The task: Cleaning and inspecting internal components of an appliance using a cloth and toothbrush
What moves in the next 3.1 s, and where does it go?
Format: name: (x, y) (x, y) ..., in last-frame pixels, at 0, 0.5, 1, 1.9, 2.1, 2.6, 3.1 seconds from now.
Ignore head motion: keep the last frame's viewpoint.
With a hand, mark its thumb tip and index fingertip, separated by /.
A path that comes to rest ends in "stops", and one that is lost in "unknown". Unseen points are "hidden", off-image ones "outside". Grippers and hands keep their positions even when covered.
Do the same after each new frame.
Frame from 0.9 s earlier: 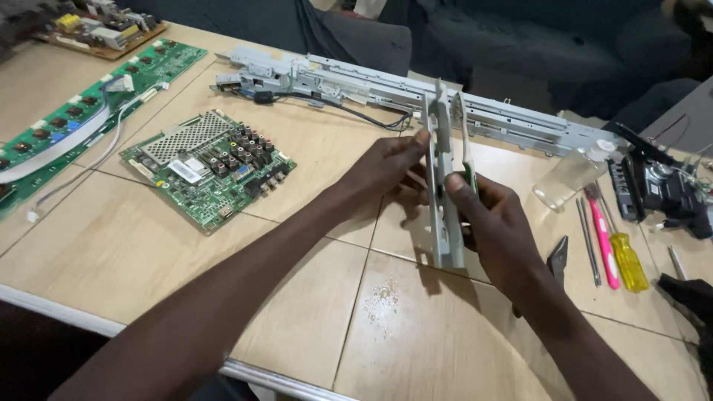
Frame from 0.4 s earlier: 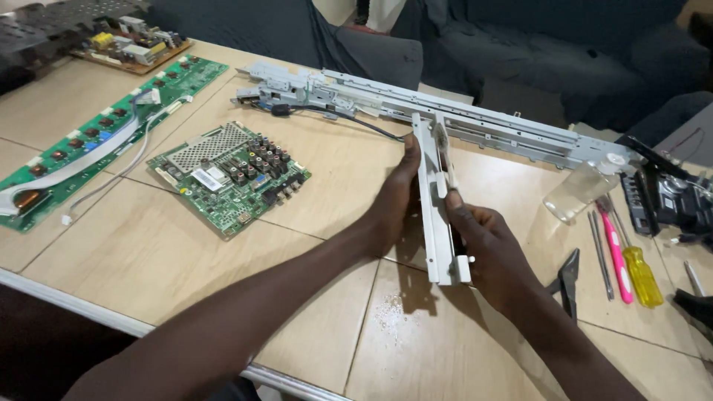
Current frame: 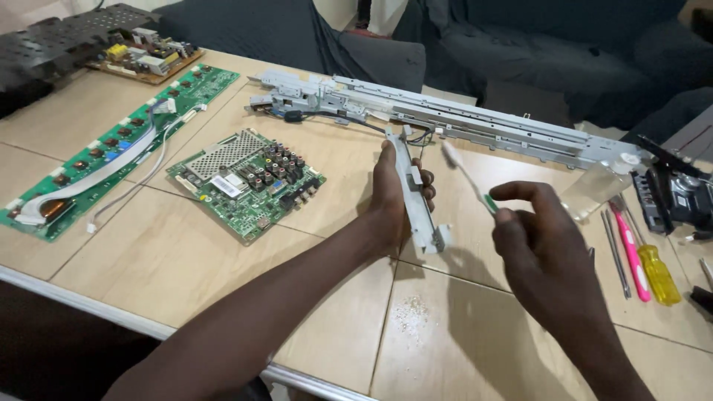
short gray metal bracket: (413, 194) (419, 198) (429, 202) (431, 200) (433, 202) (429, 200) (425, 198)
green and white toothbrush: (485, 198) (446, 274) (441, 270) (433, 264) (433, 293) (436, 266) (432, 289)
left hand: (386, 142)/(418, 167) (401, 145)/(425, 174) (428, 151)/(433, 176) (425, 152)/(455, 183) (422, 154)/(449, 181) (416, 155)/(442, 181) (411, 152)/(443, 177)
right hand: (500, 213)/(490, 202) (451, 314)/(447, 271) (440, 267)/(437, 250) (420, 325)/(437, 257) (427, 392)/(438, 306) (431, 330)/(439, 275) (435, 346)/(436, 292)

